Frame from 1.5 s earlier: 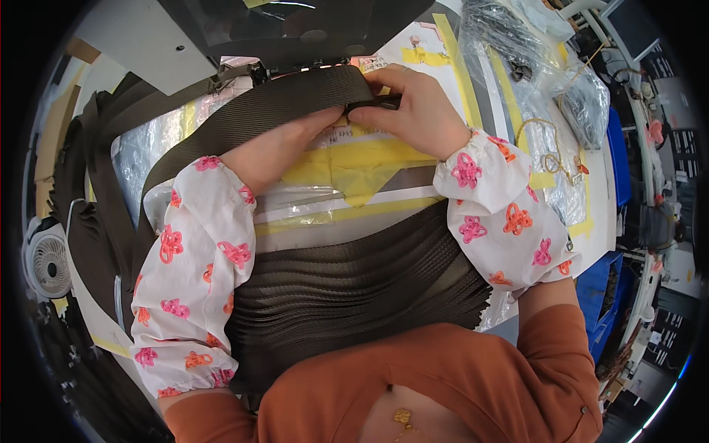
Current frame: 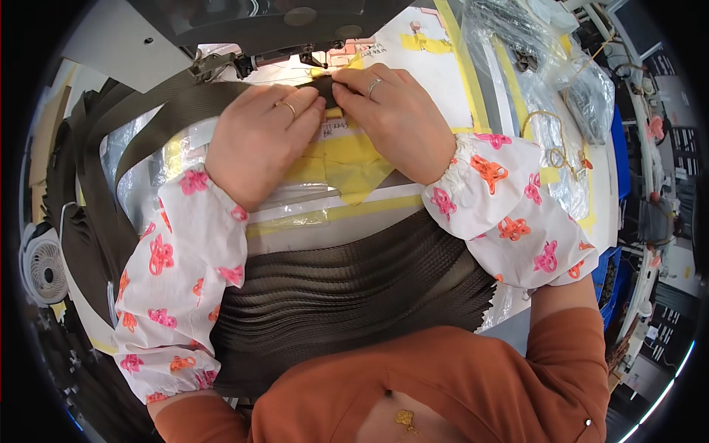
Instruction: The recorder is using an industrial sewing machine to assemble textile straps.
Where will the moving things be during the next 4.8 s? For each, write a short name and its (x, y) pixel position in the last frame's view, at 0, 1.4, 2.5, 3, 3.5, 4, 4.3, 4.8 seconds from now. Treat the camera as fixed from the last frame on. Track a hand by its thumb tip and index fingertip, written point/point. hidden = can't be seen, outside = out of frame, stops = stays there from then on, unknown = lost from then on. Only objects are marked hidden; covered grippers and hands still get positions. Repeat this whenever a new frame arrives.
dark olive webbing strap: (177, 114) (138, 113) (132, 114) (115, 118) (129, 108) (124, 108) (116, 119) (158, 121)
left hand: (301, 126)/(323, 100) (304, 106)/(316, 92) (304, 92)/(307, 84) (292, 115)/(311, 98) (298, 121)/(305, 115) (289, 99)/(305, 89) (285, 98)/(297, 89) (158, 129)/(156, 122)
right hand: (358, 110)/(340, 88) (362, 108)/(353, 98) (366, 93)/(350, 80) (368, 118)/(343, 95) (367, 120)/(346, 100) (359, 93)/(351, 90) (360, 90)/(352, 88) (352, 101)/(350, 89)

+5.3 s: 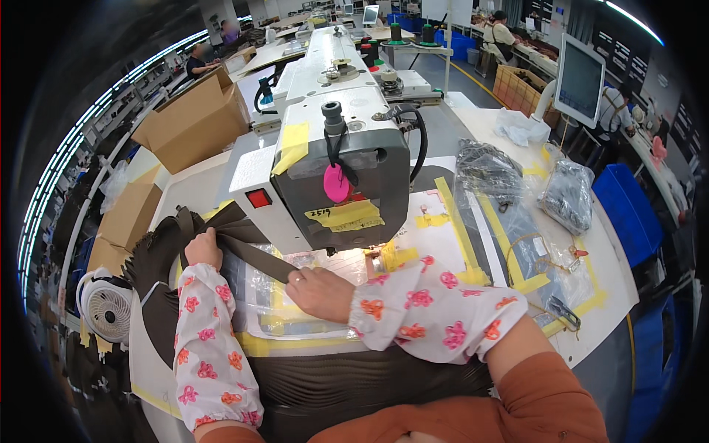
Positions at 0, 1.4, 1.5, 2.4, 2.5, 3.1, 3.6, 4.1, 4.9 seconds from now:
dark olive webbing strap: (255, 257) (302, 296) (261, 287) (259, 292) (263, 294) (266, 294) (262, 292) (273, 291) (277, 294)
metal snap hook: hidden hidden hidden (469, 221) (429, 255) (392, 276) (388, 280) hidden hidden
left hand: (211, 245)/(210, 239) (304, 304)/(302, 277) (355, 321)/(355, 307) (370, 280)/(366, 282) (367, 273)/(365, 278) (369, 277)/(365, 278) (368, 269)/(365, 274) (372, 275)/(367, 266) (377, 284)/(375, 266)
right hand: (301, 295)/(301, 290) (373, 323)/(391, 327) (379, 329)/(392, 333) (466, 233)/(466, 225) (426, 261)/(427, 251) (384, 285)/(388, 274) (375, 285)/(383, 274) (385, 262)/(384, 283) (384, 264)/(383, 284)

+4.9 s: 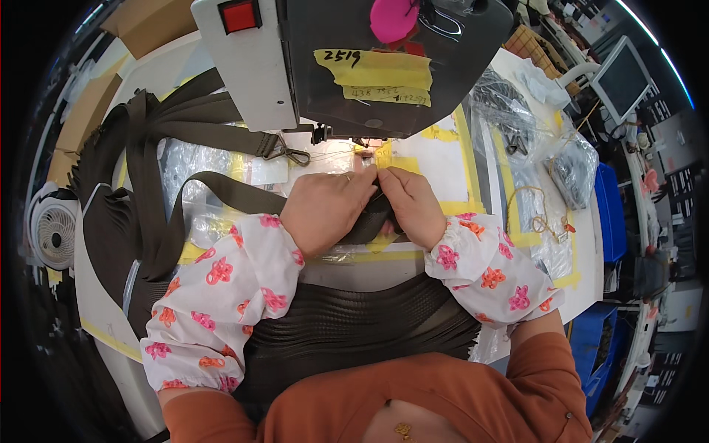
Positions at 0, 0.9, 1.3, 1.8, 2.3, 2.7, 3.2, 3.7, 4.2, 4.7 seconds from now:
dark olive webbing strap: (233, 193) (241, 184) (251, 182) (254, 179) (260, 176) (259, 176) (261, 164) (251, 154) (235, 159) (232, 159)
metal snap hook: hidden (404, 204) (413, 207) (402, 183) (408, 163) (394, 168) hidden hidden hidden hidden
left hand: (366, 194)/(367, 170) (401, 244)/(413, 232) (360, 197)/(367, 164) (348, 179)/(356, 163) (354, 188)/(367, 168) (354, 193)/(363, 176) (349, 199)/(350, 186) (341, 183)/(357, 166) (345, 181)/(363, 166) (342, 178)/(353, 166)
right hand: (379, 171)/(371, 195) (386, 159)/(373, 175) (387, 169)/(375, 184) (391, 162)/(384, 162) (385, 177)/(387, 151) (388, 181)/(385, 159) (385, 185)/(376, 169) (387, 182)/(378, 167) (387, 185)/(381, 174) (387, 181)/(382, 172)

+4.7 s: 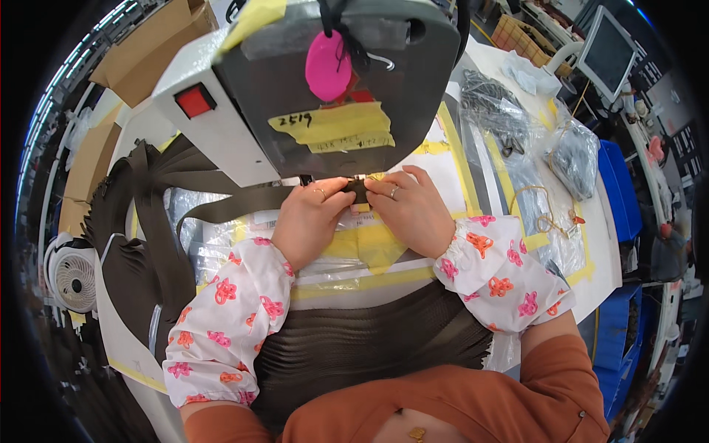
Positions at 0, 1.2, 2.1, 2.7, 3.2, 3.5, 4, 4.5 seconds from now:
dark olive webbing strap: (233, 206) (217, 206) (225, 206) (211, 209) (193, 214) (250, 190) (247, 192) hidden
left hand: (340, 210)/(349, 197) (331, 189)/(346, 176) (338, 215)/(341, 209) (326, 194)/(339, 187) (264, 182)/(263, 175) (218, 200)/(210, 206) (207, 197)/(200, 195) (200, 190)/(191, 164)
right hand: (384, 207)/(378, 199) (385, 195)/(373, 184) (380, 212)/(375, 204) (376, 195)/(369, 189) (371, 192)/(363, 187) (376, 204)/(370, 197) (349, 209)/(349, 198) (283, 255)/(288, 244)

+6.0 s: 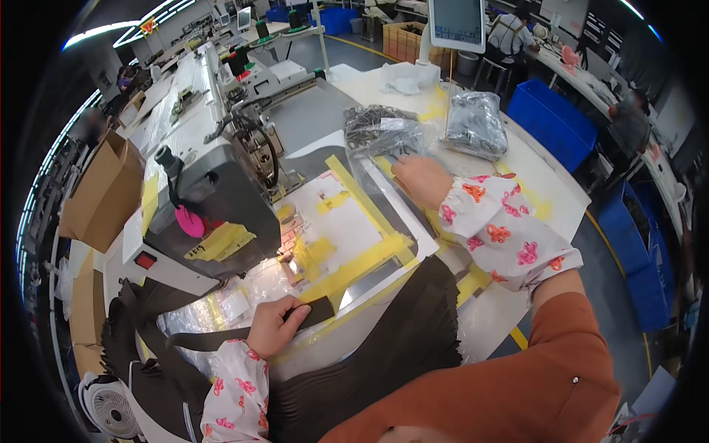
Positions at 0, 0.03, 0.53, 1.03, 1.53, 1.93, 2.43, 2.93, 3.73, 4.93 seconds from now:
dark olive webbing strap: (205, 341) (203, 341) (205, 347) (203, 345) (204, 342) (209, 337) (218, 333) (215, 336) (219, 328) (226, 335)
metal snap hook: hidden hidden hidden hidden (284, 260) (279, 298) (281, 301) (277, 288) hidden hidden
left hand: (305, 311)/(302, 309) (305, 311)/(302, 309) (294, 307)/(289, 309) (292, 306)/(286, 311) (267, 295)/(268, 303) (277, 302)/(273, 310) (277, 303)/(274, 314) (274, 297)/(271, 297) (269, 291)/(272, 294) (289, 294)/(293, 298)
right hand: (389, 194)/(394, 188) (396, 180)/(400, 175) (394, 163)/(394, 162) (388, 172)/(387, 169) (302, 267)/(304, 265) (296, 291)/(290, 275) (291, 290)/(286, 275) (276, 292)/(283, 283) (282, 284)/(297, 303) (297, 286)/(304, 287)

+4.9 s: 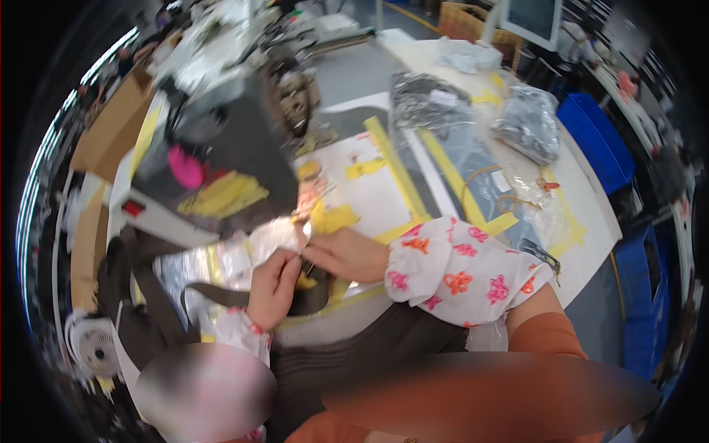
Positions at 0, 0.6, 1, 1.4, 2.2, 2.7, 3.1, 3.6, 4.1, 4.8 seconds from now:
dark olive webbing strap: (219, 295) (213, 293) (205, 289) (236, 277) (223, 271) (225, 272) (223, 272) (217, 268) (211, 253) (205, 245)
metal snap hook: hidden hidden hidden (363, 244) (339, 218) (340, 213) (342, 213) hidden hidden hidden
left hand: (297, 260)/(300, 265) (312, 258)/(310, 261) (313, 257)/(309, 263) (348, 290)/(352, 274) (302, 239)/(305, 224) (304, 249)/(310, 231) (308, 253)/(310, 236) (305, 254)/(310, 236) (310, 272)/(315, 256) (289, 241)/(301, 230)
right hand: (308, 254)/(314, 255) (318, 249)/(326, 252) (320, 249)/(332, 256) (329, 209)/(322, 226) (318, 232)/(322, 207) (326, 232)/(321, 208) (330, 232)/(320, 211) (328, 237)/(316, 223) stops

